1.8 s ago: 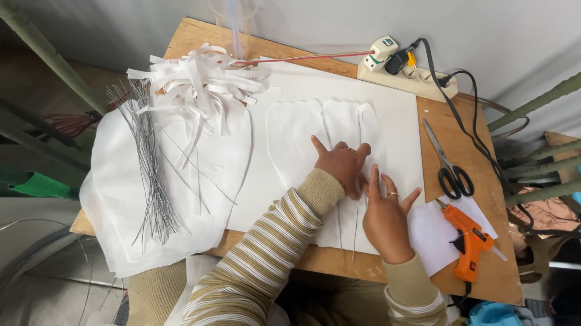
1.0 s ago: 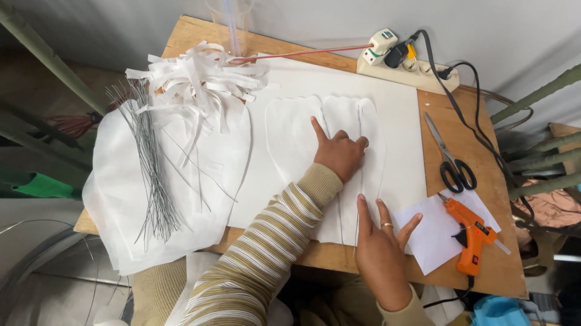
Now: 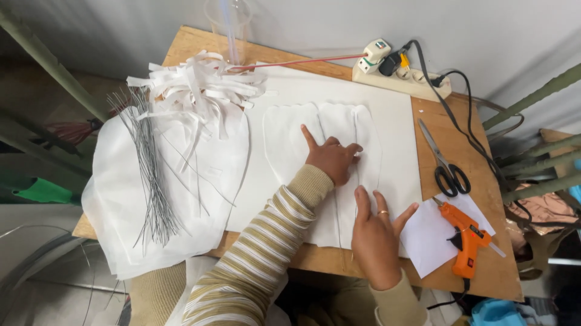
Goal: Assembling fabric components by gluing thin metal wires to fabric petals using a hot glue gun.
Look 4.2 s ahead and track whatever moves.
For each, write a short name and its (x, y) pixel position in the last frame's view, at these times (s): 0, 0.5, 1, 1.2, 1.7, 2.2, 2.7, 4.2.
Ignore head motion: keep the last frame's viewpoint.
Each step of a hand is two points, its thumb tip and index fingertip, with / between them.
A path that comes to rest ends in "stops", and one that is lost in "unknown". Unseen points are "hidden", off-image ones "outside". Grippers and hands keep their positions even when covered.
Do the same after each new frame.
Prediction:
narrow white fabric strip: (358, 174) (358, 174) (358, 174) (358, 174) (358, 174) (361, 205) stops
left hand: (352, 165)/(358, 150) (353, 164)/(358, 154) (354, 194)/(366, 147) (353, 196)/(366, 147) (348, 168)/(362, 151) (364, 195)/(364, 151) (364, 194)/(363, 152) (359, 206)/(353, 170)
right hand: (367, 221)/(361, 191) (383, 239)/(364, 203) (375, 216)/(364, 183) (383, 210)/(373, 177) (372, 222)/(360, 195) (355, 247)/(361, 235) (355, 233)/(362, 231) (365, 250)/(359, 229)

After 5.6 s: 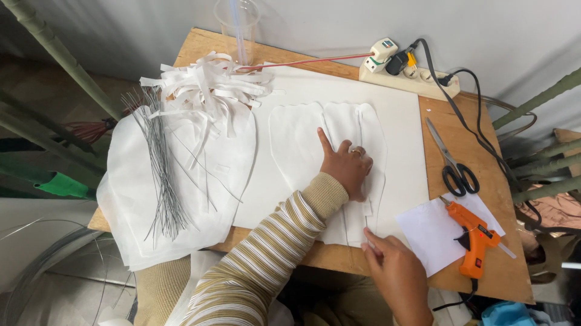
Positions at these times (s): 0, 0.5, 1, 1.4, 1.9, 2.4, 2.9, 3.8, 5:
orange hot glue gun: (478, 232) (478, 232) (478, 232) (478, 232) (485, 235) (437, 224) (407, 206) (403, 202) (402, 202)
narrow white fabric strip: (367, 205) (367, 200) (368, 183) (369, 174) (373, 172) stops
left hand: (366, 199)/(364, 165) (361, 191)/(359, 192) (362, 185)/(362, 181) (364, 176)/(364, 174) (367, 173)/(365, 172) (367, 173)/(356, 175) (369, 173)/(361, 176) (370, 174)/(357, 178) (368, 173)/(357, 179)
right hand: (365, 247)/(364, 230) (368, 211)/(367, 209) (377, 183)/(377, 178) (460, 243)/(480, 254) (477, 254)/(478, 255) (432, 255)/(426, 232) (410, 224)/(403, 216) (404, 220)/(401, 213) (403, 221)/(400, 225)

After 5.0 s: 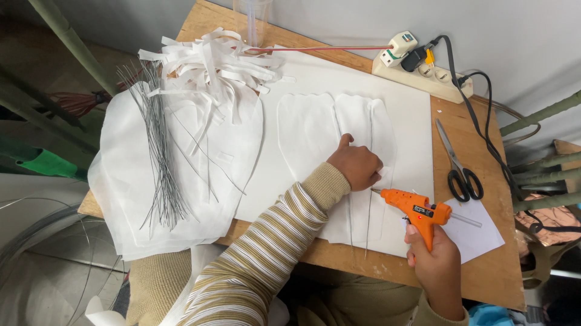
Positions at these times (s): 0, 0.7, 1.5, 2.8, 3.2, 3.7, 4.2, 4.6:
orange hot glue gun: (418, 209) (419, 211) (416, 211) (415, 213) (423, 220) (416, 224) (412, 220) (412, 219)
right hand: (411, 225)/(406, 229) (412, 230)/(407, 236) (411, 229)/(402, 236) (407, 230)/(404, 244) (412, 242)/(403, 241) (401, 241)/(394, 236) (399, 236)/(392, 238) (400, 237)/(391, 243)

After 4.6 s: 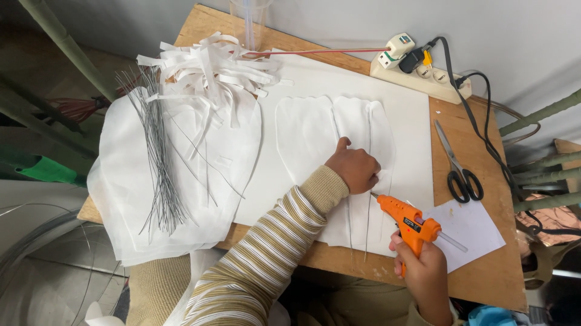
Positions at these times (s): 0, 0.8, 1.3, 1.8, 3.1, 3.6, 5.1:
orange hot glue gun: (411, 222) (411, 221) (412, 227) (410, 219) (411, 233) (412, 232) (412, 241)
right hand: (399, 239)/(391, 245) (395, 237)/(395, 250) (396, 244)/(393, 250) (395, 236)/(394, 249) (397, 250)/(394, 261) (398, 250)/(395, 261) (400, 258)/(397, 270)

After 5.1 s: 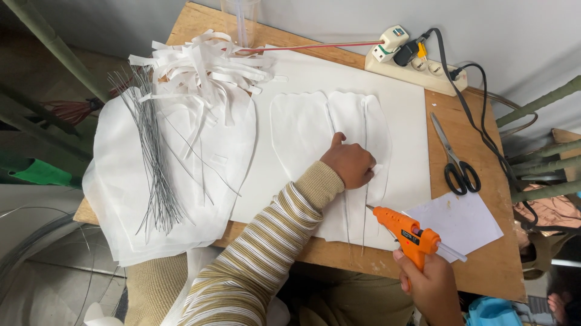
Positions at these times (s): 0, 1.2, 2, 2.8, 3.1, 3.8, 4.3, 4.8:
orange hot glue gun: (409, 234) (477, 238) stops
narrow white fabric strip: (378, 168) (378, 170) (370, 184) (372, 193) (371, 203) (373, 169) stops
left hand: (370, 171)/(357, 176) (375, 169)/(366, 174) (367, 173)/(366, 172) (352, 164)/(357, 175) (355, 170)/(360, 177) (358, 201)/(370, 178) (358, 210)/(371, 173) (348, 200)/(375, 161)
right hand: (398, 252)/(395, 264) (486, 237)/(500, 235) (374, 204)/(373, 201) (360, 224)/(362, 217) (358, 238)/(361, 223) (382, 211)/(369, 200) (383, 226)/(364, 213) (385, 208)/(366, 186)

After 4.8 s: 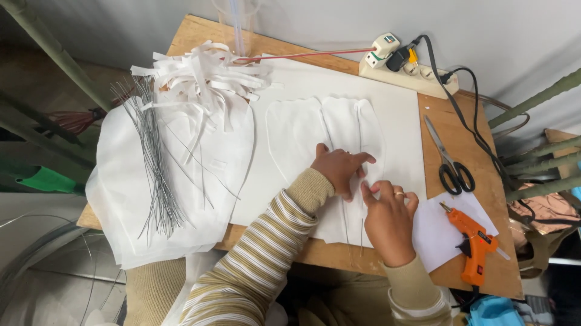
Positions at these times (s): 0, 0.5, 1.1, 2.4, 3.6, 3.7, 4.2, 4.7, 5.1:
orange hot glue gun: (477, 238) (477, 238) (477, 238) (477, 238) (469, 249) (449, 250) (431, 246) (416, 234) (414, 230)
narrow white fabric strip: (361, 177) (361, 177) (361, 177) (361, 177) (381, 180) (383, 182) (384, 201) (382, 197) (378, 197)
left hand: (346, 201)/(371, 162) (358, 182)/(361, 172) (358, 181)/(362, 162) (365, 206)/(364, 155) (360, 200)/(371, 206) (364, 203)/(374, 205) (366, 193)/(371, 195) (361, 188)/(369, 188) (364, 188)/(369, 187)
right hand: (383, 208)/(363, 188) (392, 224)/(365, 196) (385, 210)/(370, 177) (488, 259)/(494, 266) (462, 275)/(460, 262) (448, 280)/(444, 263) (419, 272)/(405, 252) (404, 252)/(395, 243) (403, 247)/(394, 245)

